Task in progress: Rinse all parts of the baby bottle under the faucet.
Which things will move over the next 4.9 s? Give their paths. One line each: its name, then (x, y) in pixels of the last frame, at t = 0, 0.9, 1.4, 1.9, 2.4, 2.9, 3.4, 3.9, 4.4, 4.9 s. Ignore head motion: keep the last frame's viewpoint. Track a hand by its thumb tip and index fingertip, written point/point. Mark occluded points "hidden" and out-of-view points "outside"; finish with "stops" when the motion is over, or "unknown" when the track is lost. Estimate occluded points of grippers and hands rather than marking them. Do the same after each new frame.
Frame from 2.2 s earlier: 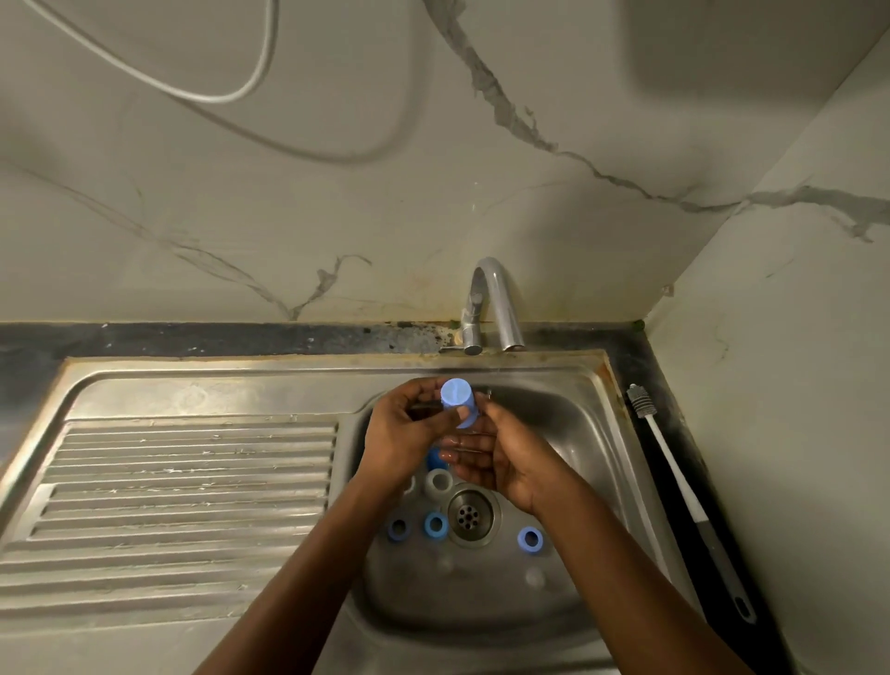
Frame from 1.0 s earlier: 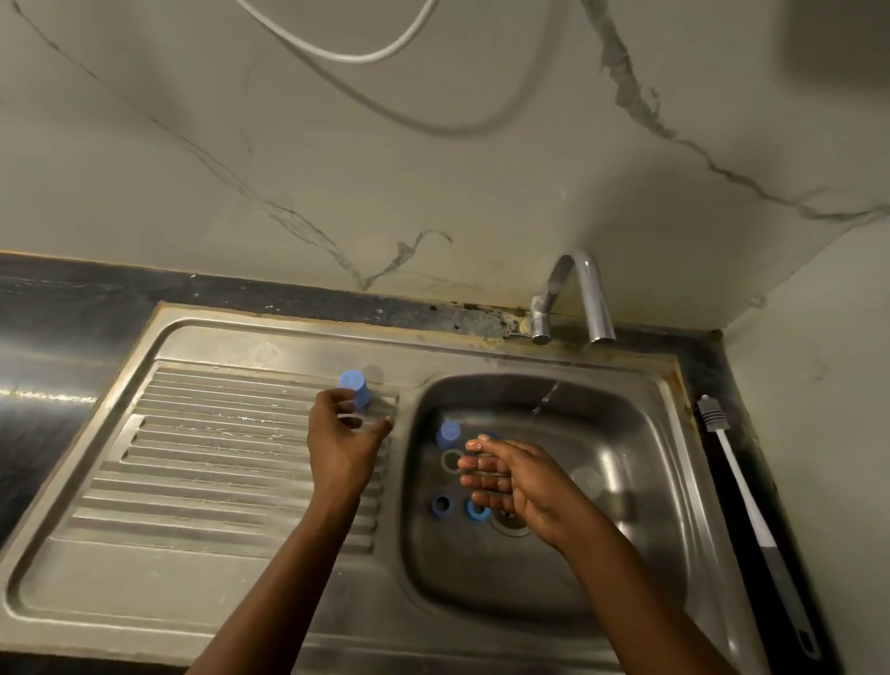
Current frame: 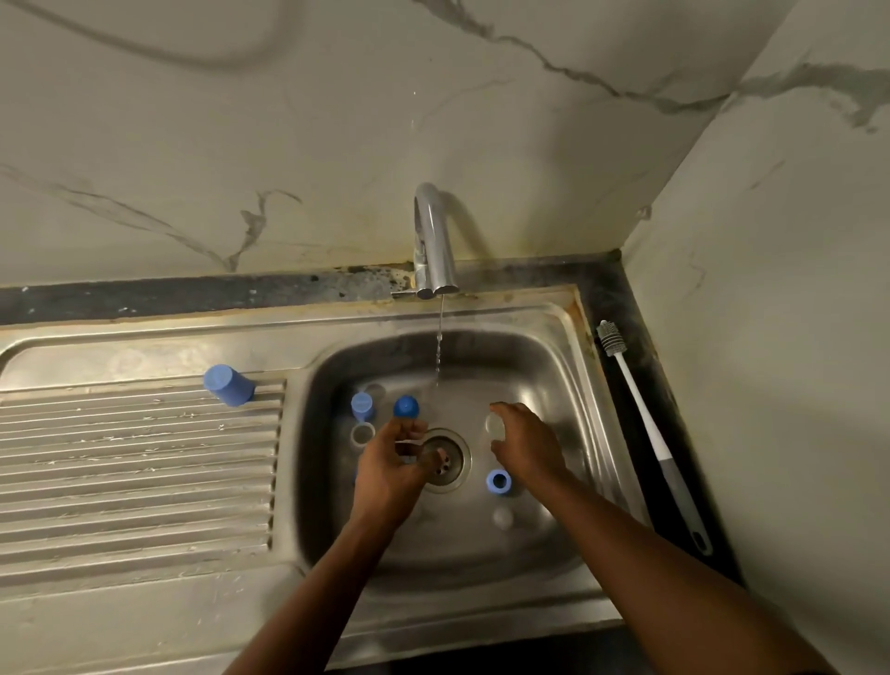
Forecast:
translucent baby bottle: (496, 426) (437, 328) (434, 339) (421, 325) (420, 328) (416, 317) (424, 317) (425, 321) (444, 316) (438, 347)
left hand: (440, 453)/(422, 429) (429, 321)/(426, 297) (413, 330)/(421, 314) (400, 324)/(428, 325) (397, 335)/(425, 338) (406, 320)/(427, 321) (398, 317)/(436, 334) (402, 325)/(432, 337) (443, 316)/(430, 293) (427, 300)/(441, 325)
right hand: (496, 440)/(495, 401) (455, 294)/(444, 286) (430, 302)/(440, 288) (419, 331)/(433, 295) (423, 312)/(432, 294) (430, 304)/(435, 291) (453, 289)/(438, 288) (440, 299)/(441, 293) (467, 309)/(450, 324) (441, 328)/(442, 304)

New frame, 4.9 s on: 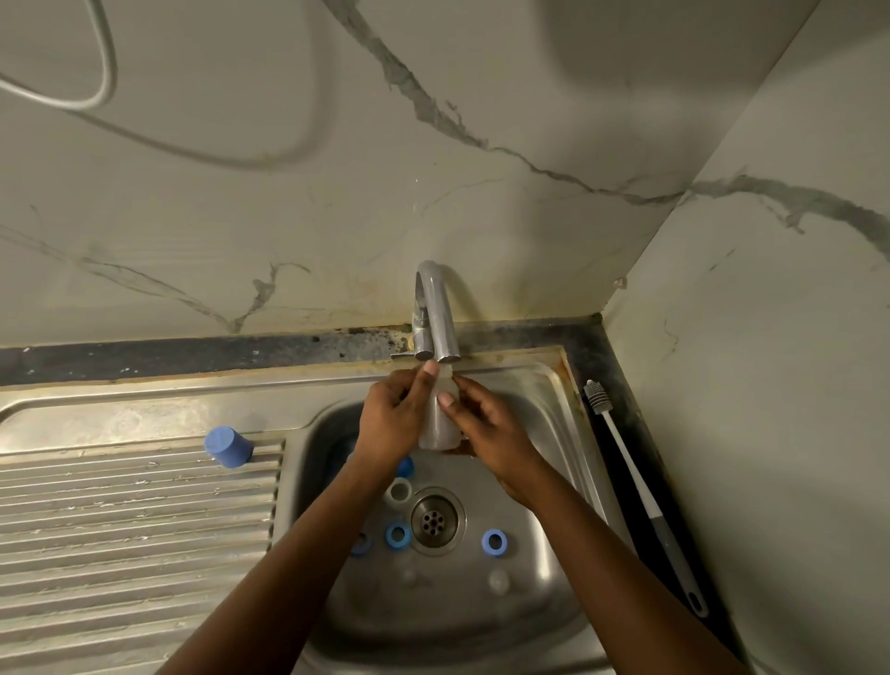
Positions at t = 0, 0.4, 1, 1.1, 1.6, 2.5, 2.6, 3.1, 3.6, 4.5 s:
translucent baby bottle: (441, 411) (441, 416) (448, 401) (448, 401) (433, 410) (434, 418) (433, 407) (430, 399) (427, 423) (334, 458)
left hand: (430, 365)/(442, 388) (424, 374)/(440, 382) (448, 392)/(441, 375) (434, 391)/(435, 378) (407, 390)/(414, 383) (415, 392)/(423, 391) (403, 382)/(421, 386) (394, 385)/(411, 379) (396, 419)/(409, 411) (354, 472)/(322, 431)
right hand: (442, 391)/(441, 367) (436, 399)/(440, 377) (436, 413)/(451, 372) (435, 408)/(453, 370) (428, 411)/(445, 376) (445, 393)/(436, 403) (449, 390)/(432, 409) (448, 382)/(440, 392) (428, 410)/(440, 401) (373, 441)/(348, 462)

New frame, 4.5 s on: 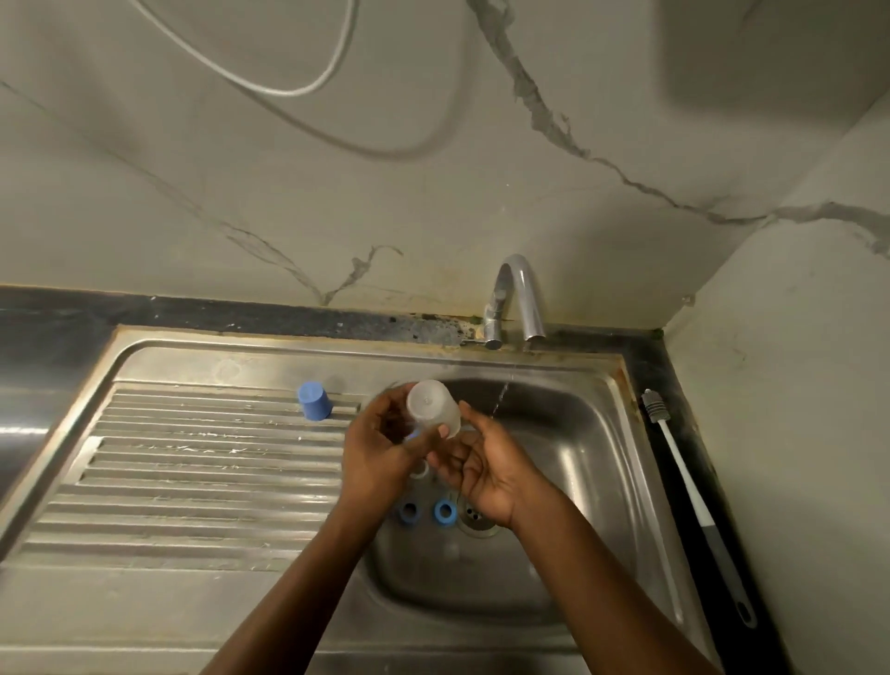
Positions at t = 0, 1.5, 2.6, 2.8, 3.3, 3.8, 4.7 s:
light blue bottle cap: (314, 401) (314, 401) (314, 401) (314, 401) (351, 361) (351, 354) (344, 368)
translucent baby bottle: (432, 411) (282, 431) (299, 385) (299, 385) (299, 385) (316, 378) (297, 391)
left hand: (445, 427)/(422, 388) (320, 438)/(274, 396) (466, 460)/(460, 443) (416, 437)/(410, 422) (303, 379)/(293, 375) (323, 377)/(287, 370) (320, 415)/(295, 386)
right hand: (457, 407)/(429, 424) (367, 448)/(358, 459) (499, 457)/(499, 453) (435, 427)/(438, 421) (341, 365)/(362, 359) (344, 361)/(359, 350) (359, 392)/(357, 350)

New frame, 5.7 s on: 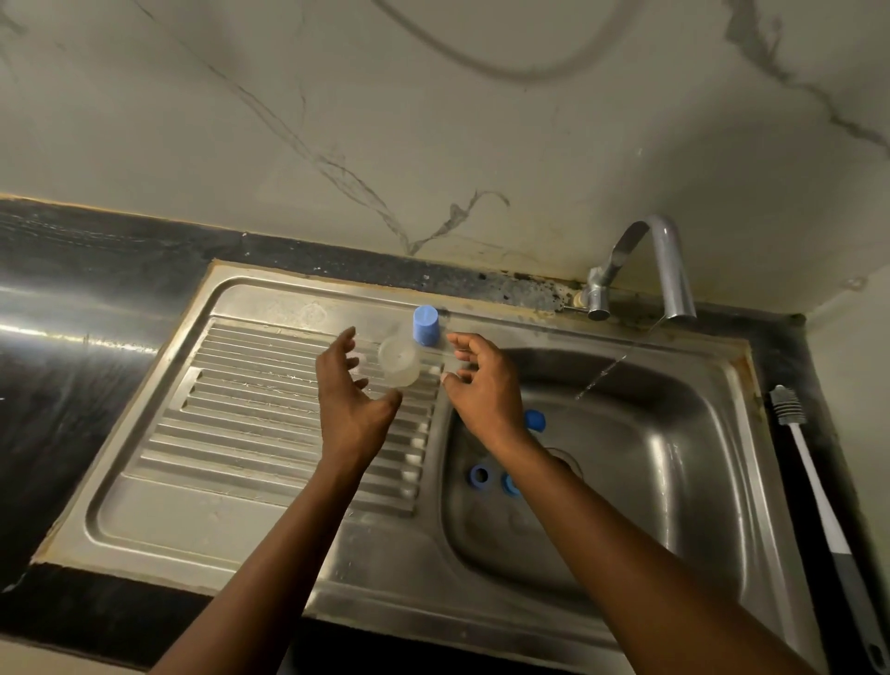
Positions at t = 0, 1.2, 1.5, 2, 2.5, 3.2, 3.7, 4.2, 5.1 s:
light blue screw ring: hidden hidden (620, 512) (626, 376) (662, 345) (669, 330) (679, 337) (674, 331) (669, 334)
left hand: (407, 387)/(355, 330) (581, 490)/(568, 467) (572, 485)/(562, 469) (576, 391)/(586, 386) (612, 346)/(626, 360) (637, 309)/(644, 327) (646, 336)/(652, 345) (634, 324)/(646, 334) (621, 320)/(635, 335)
right hand: (445, 374)/(452, 334) (599, 517)/(605, 483) (615, 513)/(609, 503) (590, 385)/(601, 361) (644, 338)/(640, 321) (630, 346)/(632, 318) (654, 316)/(630, 351) (649, 323)/(639, 322) (639, 327)/(629, 320)

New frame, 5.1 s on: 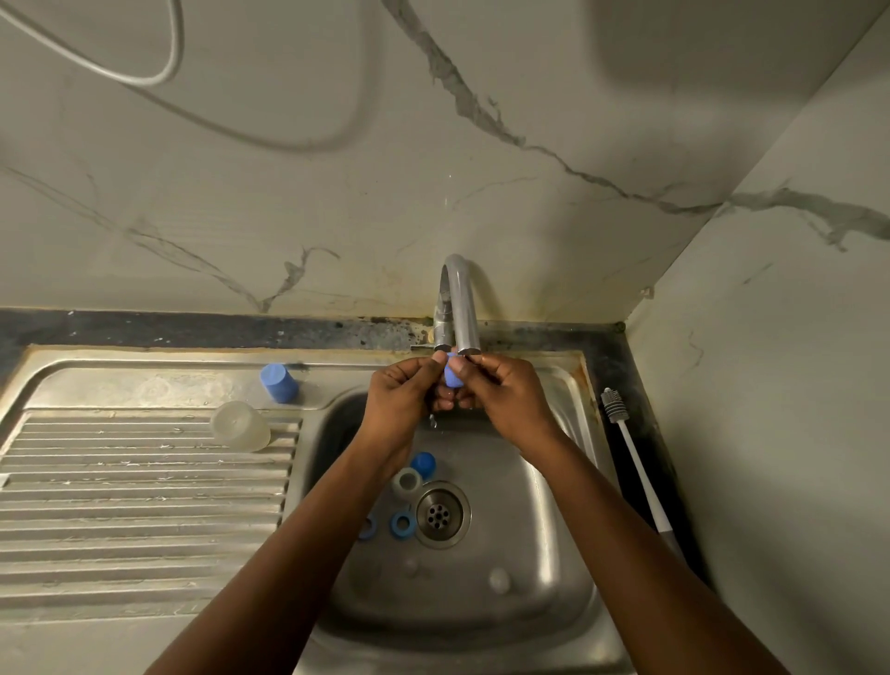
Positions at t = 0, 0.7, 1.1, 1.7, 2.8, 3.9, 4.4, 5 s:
light blue screw ring: (453, 370) (465, 369) (458, 369) (458, 370) (413, 434) (233, 495) (241, 494) (241, 494)
left hand: (436, 358)/(456, 369) (464, 401)/(455, 368) (455, 397)/(465, 377) (444, 377)/(460, 378) (378, 432)/(390, 429) (149, 548)/(167, 542) (223, 519)/(237, 520) (404, 502)/(413, 508)
right hand: (455, 361)/(447, 355) (480, 352)/(455, 358) (471, 366)/(462, 353) (464, 372)/(464, 351) (405, 454)/(407, 411) (233, 517)/(228, 486) (284, 503)/(283, 464) (478, 550)/(477, 517)

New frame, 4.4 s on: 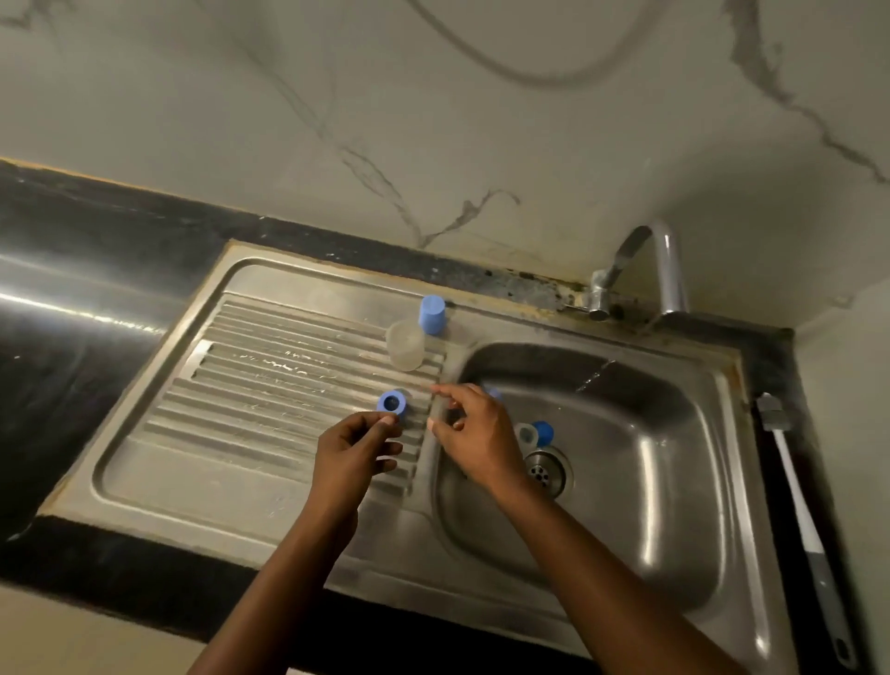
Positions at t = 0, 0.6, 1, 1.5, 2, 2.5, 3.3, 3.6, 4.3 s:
clear silicone nipple: (620, 545) (620, 545) (610, 545) (602, 447) (636, 341) (644, 337) (654, 324) stops
left hand: (388, 419)/(397, 424) (540, 448)/(547, 455) (551, 463)/(554, 471) (553, 432)/(560, 439) (603, 344)/(608, 352) (600, 332)/(613, 348) (618, 334)/(632, 344) (624, 339)/(631, 329) (635, 339)/(636, 333)
right hand: (430, 420)/(432, 386) (591, 512)/(590, 483) (613, 545)/(605, 532) (595, 452)/(594, 443) (619, 345)/(620, 336) (621, 322)/(621, 332) (625, 322)/(618, 324) (635, 338)/(623, 321) (634, 328)/(622, 320)

